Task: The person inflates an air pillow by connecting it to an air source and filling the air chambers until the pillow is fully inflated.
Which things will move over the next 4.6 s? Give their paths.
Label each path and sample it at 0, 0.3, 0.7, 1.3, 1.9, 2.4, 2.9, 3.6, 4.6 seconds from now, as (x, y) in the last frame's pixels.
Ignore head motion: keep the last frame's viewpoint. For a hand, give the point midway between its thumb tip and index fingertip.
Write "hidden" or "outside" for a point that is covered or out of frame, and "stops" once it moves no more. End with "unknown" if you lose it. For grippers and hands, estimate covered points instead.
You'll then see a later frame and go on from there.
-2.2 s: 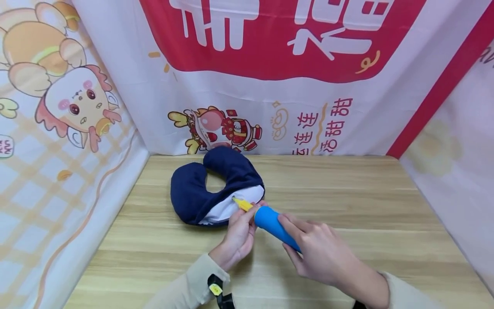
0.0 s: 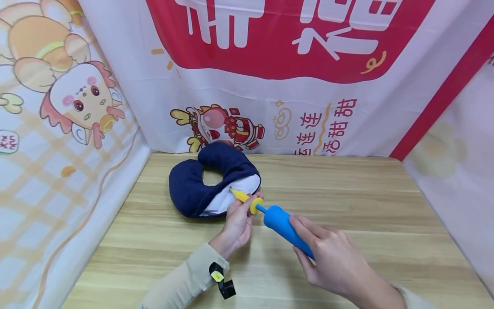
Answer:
navy U-shaped inflatable neck pillow: (215, 190) (215, 190) (215, 190) (215, 190) (215, 190) (215, 190) (215, 190) (215, 190) (199, 190)
blue hand pump with yellow nozzle: (283, 225) (274, 222) (305, 237) (272, 221) (306, 235) (274, 222) (300, 232) (294, 232) (271, 216)
left hand: (251, 194) (251, 198) (247, 190) (249, 197) (246, 190) (248, 195) (246, 191) (243, 191) (225, 197)
right hand: (286, 234) (277, 229) (311, 248) (273, 227) (310, 246) (276, 230) (301, 242) (297, 243) (275, 221)

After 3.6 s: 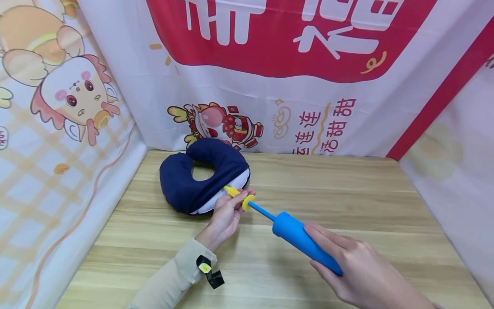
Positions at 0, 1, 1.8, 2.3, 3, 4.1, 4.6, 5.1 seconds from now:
navy U-shaped inflatable neck pillow: (206, 185) (204, 187) (207, 182) (207, 183) (212, 188) (234, 197) (227, 197) (229, 199)
blue hand pump with yellow nozzle: (293, 232) (270, 215) (270, 216) (270, 216) (292, 207) (324, 200) (361, 185) (346, 200)
left hand: (242, 190) (223, 196) (220, 185) (221, 189) (229, 194) (255, 202) (244, 202) (249, 206)
right hand: (297, 243) (274, 221) (266, 214) (248, 209) (261, 203) (290, 203) (326, 182) (317, 193)

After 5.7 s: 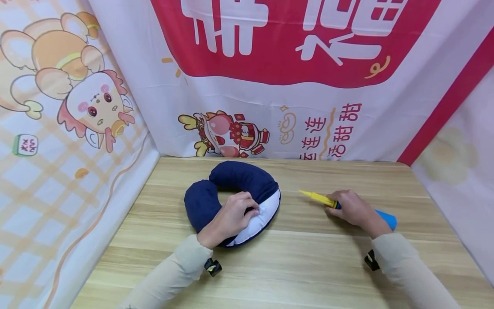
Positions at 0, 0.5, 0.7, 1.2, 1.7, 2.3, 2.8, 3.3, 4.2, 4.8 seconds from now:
right hand: (322, 203) (322, 204) (323, 203) (307, 202) (272, 212) (264, 214) (261, 214) stops

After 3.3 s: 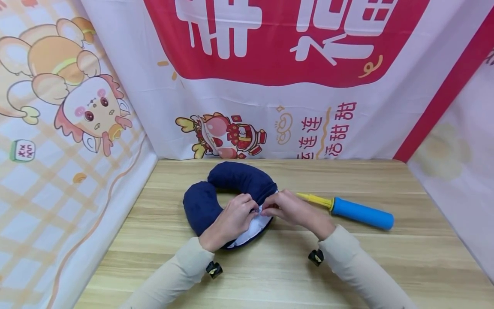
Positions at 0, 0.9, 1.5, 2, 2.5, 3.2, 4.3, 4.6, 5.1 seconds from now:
navy U-shaped inflatable neck pillow: (232, 201) (233, 201) (233, 200) (232, 200) (231, 202) (233, 207) (227, 207) (225, 201) (241, 193)
left hand: (255, 211) (248, 211) (247, 210) (249, 208) (251, 212) (260, 222) (244, 226) (226, 219) (206, 201)
right hand: (258, 213) (257, 212) (257, 212) (253, 214) (256, 213) (275, 190) (267, 196) (269, 204) (251, 224)

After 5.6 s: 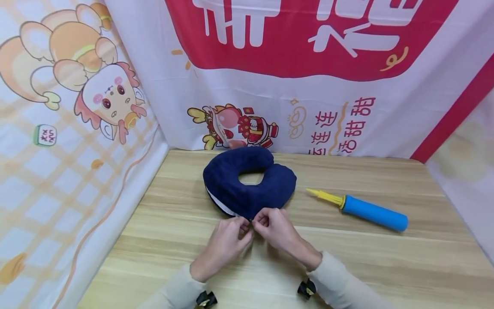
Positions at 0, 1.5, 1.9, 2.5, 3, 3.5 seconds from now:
navy U-shaped inflatable neck pillow: (249, 190) (248, 181) stops
left hand: (246, 229) (242, 210) (235, 205) (233, 203) (232, 197) (230, 198)
right hand: (251, 223) (248, 202) (255, 201) (254, 200) stops

